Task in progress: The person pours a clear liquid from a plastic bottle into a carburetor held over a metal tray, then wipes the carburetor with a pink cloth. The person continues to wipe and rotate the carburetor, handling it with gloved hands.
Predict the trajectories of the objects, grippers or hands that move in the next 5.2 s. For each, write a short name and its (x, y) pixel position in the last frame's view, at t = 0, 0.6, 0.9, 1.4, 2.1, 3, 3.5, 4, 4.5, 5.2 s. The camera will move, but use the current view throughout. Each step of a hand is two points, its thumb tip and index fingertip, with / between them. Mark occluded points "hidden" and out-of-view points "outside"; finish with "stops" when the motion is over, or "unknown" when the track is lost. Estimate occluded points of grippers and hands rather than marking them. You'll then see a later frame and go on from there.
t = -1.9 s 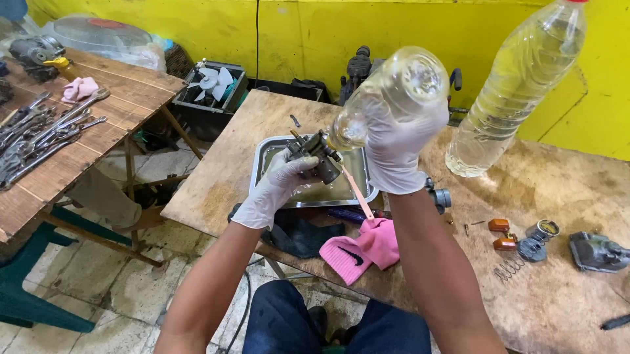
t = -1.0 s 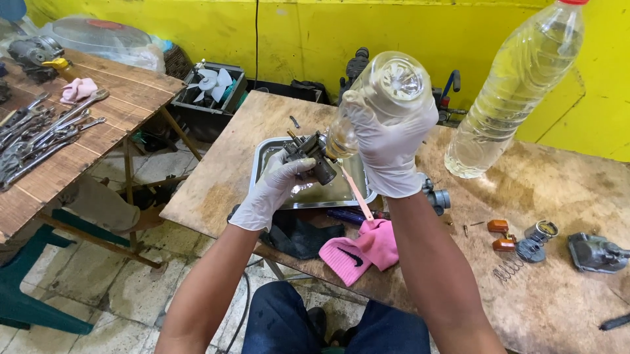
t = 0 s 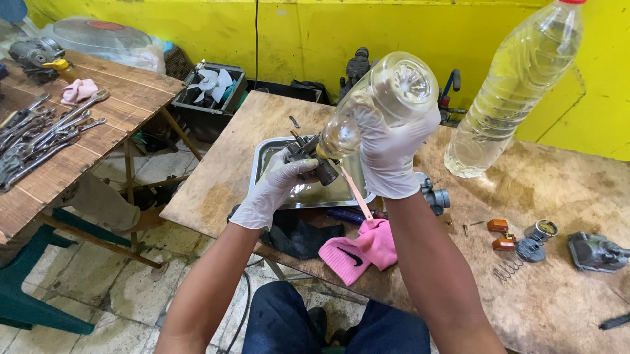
dark gray carburetor body: (312, 158) (308, 154) (302, 148) (295, 145) (294, 143) (296, 145) (295, 145) (294, 140) (301, 139) (302, 143)
small clear bottle with yellow cap: (379, 103) (362, 110) (360, 111) (370, 106) (365, 109) (366, 110) (370, 102) (405, 97) (403, 105) (389, 105)
left hand: (321, 163)/(316, 148) (315, 156)/(311, 147) (307, 149)/(305, 143) (284, 133)/(296, 141) (279, 132)/(295, 142) (281, 133)/(299, 144) (273, 130)/(295, 143) (271, 132)/(295, 133) (279, 131)/(307, 138) (282, 135)/(309, 142)
right hand: (341, 90)/(404, 63) (324, 101)/(369, 69) (320, 103)/(364, 72) (333, 96)/(377, 66) (320, 103)/(375, 70) (323, 101)/(377, 70) (331, 94)/(385, 59) (402, 76)/(459, 52) (371, 83)/(466, 71) (393, 79)/(420, 61)

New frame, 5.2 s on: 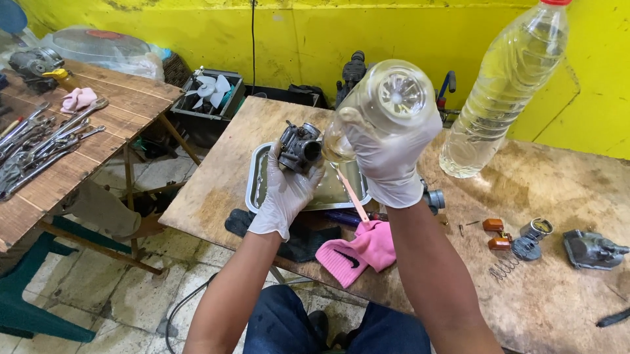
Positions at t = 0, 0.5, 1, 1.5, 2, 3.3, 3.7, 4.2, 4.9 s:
dark gray carburetor body: (298, 148) (292, 151) (291, 147) (302, 163) (302, 166) stops
small clear bottle with yellow cap: (378, 109) (403, 97) (398, 97) (391, 104) (394, 104) (370, 113) (365, 115) (369, 113) (372, 110)
left hand: (278, 140)/(305, 146) (276, 149)/(297, 142) (280, 154)/(293, 134) (293, 176)/(307, 138) (294, 180)/(307, 141) (302, 186)/(310, 150) (299, 186)/(303, 149) (298, 188)/(307, 150) (297, 194)/(305, 147)
right hand: (379, 84)/(408, 65) (395, 75)/(457, 51) (388, 69)/(432, 49) (371, 83)/(417, 61) (381, 81)/(436, 57) (321, 102)/(384, 72) (318, 101)/(375, 73) (325, 99)/(393, 72) (328, 95)/(387, 66)

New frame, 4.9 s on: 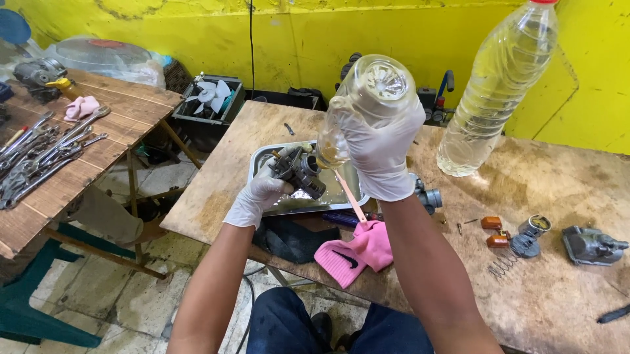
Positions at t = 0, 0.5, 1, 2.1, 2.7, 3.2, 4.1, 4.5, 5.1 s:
dark gray carburetor body: (298, 170) (299, 171) (294, 166) (286, 149) (276, 153) (283, 156) (283, 158) (279, 163) (290, 167)
small clear bottle with yellow cap: (364, 110) (368, 111) (372, 110) (542, 285) (481, 249) (468, 260) stops
pink cloth with black swoosh: (355, 253) (355, 253) (355, 253) (355, 253) (355, 253) (355, 253) (378, 259) (347, 292) (278, 232)
left hand: (295, 196)/(302, 149) (299, 195)/(306, 147) (296, 188)/(298, 147) (298, 167)/(282, 146) (290, 168)/(272, 142) (290, 171)/(281, 140) (293, 174)/(282, 149) (282, 177)/(284, 156) (283, 185)/(287, 177)
right hand: (321, 97)/(379, 66) (328, 94)/(385, 65) (333, 100)/(387, 65) (434, 286)/(429, 244) (438, 265)/(433, 251) (364, 281)/(391, 256) (421, 232)/(415, 226) (419, 249)/(352, 247) (285, 219)/(310, 184)

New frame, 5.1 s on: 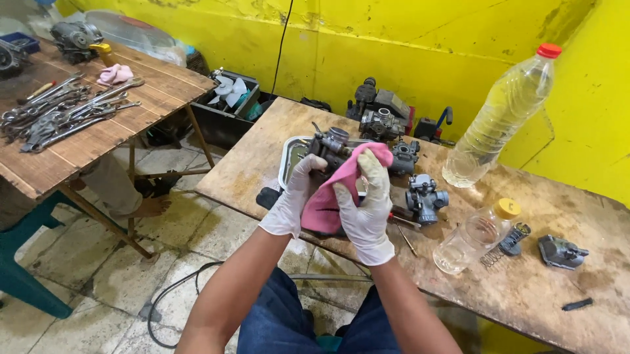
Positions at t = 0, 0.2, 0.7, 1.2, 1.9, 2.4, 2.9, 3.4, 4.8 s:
dark gray carburetor body: (332, 150) (332, 161) (336, 189) (346, 214) (348, 251) (346, 250) (342, 237) (351, 238) (346, 250)
pink cloth with black swoosh: (340, 187) (338, 197) (349, 223) (380, 244) (361, 290) (385, 260) (359, 249) (358, 287) (361, 248)
left hand: (324, 164)/(327, 159) (321, 181)/(324, 175) (340, 218)/(348, 181) (347, 243)/(349, 180) (357, 271)/(369, 220) (353, 263)/(358, 221) (341, 246)/(344, 210) (366, 247)/(351, 212) (372, 261)/(367, 197)
right hand: (337, 183)/(364, 158) (344, 179)/(355, 157) (367, 194)/(356, 191) (393, 210)/(382, 207) (375, 232)/(368, 215) (401, 222)/(403, 224) (375, 260)/(353, 242) (358, 267)/(351, 264) (348, 262)/(354, 232)

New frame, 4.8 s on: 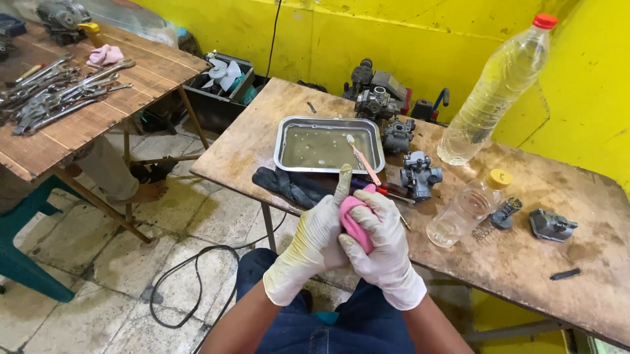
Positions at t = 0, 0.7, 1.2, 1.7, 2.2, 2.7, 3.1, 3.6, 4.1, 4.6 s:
dark gray carburetor body: (342, 224) (378, 224) (355, 238) (332, 221) (340, 215) (332, 219) (353, 222) (342, 249) (340, 242) (369, 169)
pink cloth with black swoosh: (356, 222) (387, 210) (378, 245) (384, 239) (351, 226) (351, 228) (385, 220) (363, 253) (357, 239) (388, 168)
left hand: (368, 234)/(362, 172) (359, 284)/(356, 188) (374, 259)/(371, 200) (300, 220)/(345, 214) (362, 237)/(339, 180) (361, 251)/(324, 167) (338, 236)/(320, 182) (354, 252)/(339, 217) (366, 254)/(342, 211) (401, 195)/(376, 122)
right hand: (344, 237)/(349, 207) (407, 195)/(386, 183) (405, 192)/(384, 181) (428, 227)/(404, 211) (343, 223)/(351, 223) (345, 218)/(354, 217) (367, 211)/(373, 204) (371, 253)/(359, 251) (364, 239)/(359, 216) (392, 151)/(379, 163)

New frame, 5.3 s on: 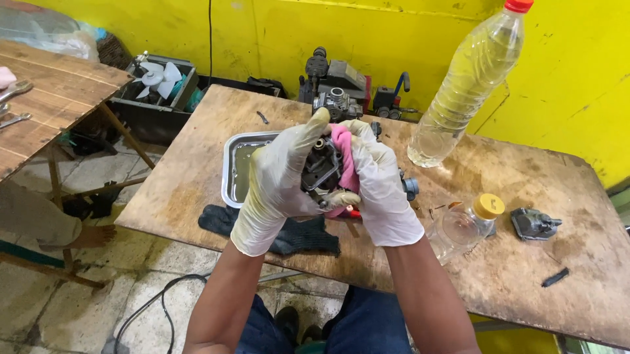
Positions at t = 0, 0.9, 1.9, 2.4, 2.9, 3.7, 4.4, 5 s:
dark gray carburetor body: (323, 168) (320, 155) (293, 147) (291, 146) (263, 127) (273, 123) (295, 144) (328, 116)
pink cloth with black swoosh: (344, 162) (355, 179) (329, 161) (328, 169) (330, 175) (303, 168) (306, 214) (335, 209)
left hand: (359, 196)/(327, 116) (334, 173)/(323, 104) (275, 114)/(284, 105) (276, 111)/(273, 106) (229, 96)/(237, 89) (232, 106)/(227, 99) (268, 116)/(270, 100) (305, 112)/(274, 72)
right hand: (335, 134)/(321, 142) (326, 149)/(332, 139) (327, 156)/(332, 151) (334, 153)/(334, 136) (338, 172)/(344, 151) (307, 188)/(292, 160) (302, 196)/(299, 184) (347, 152)/(340, 170)

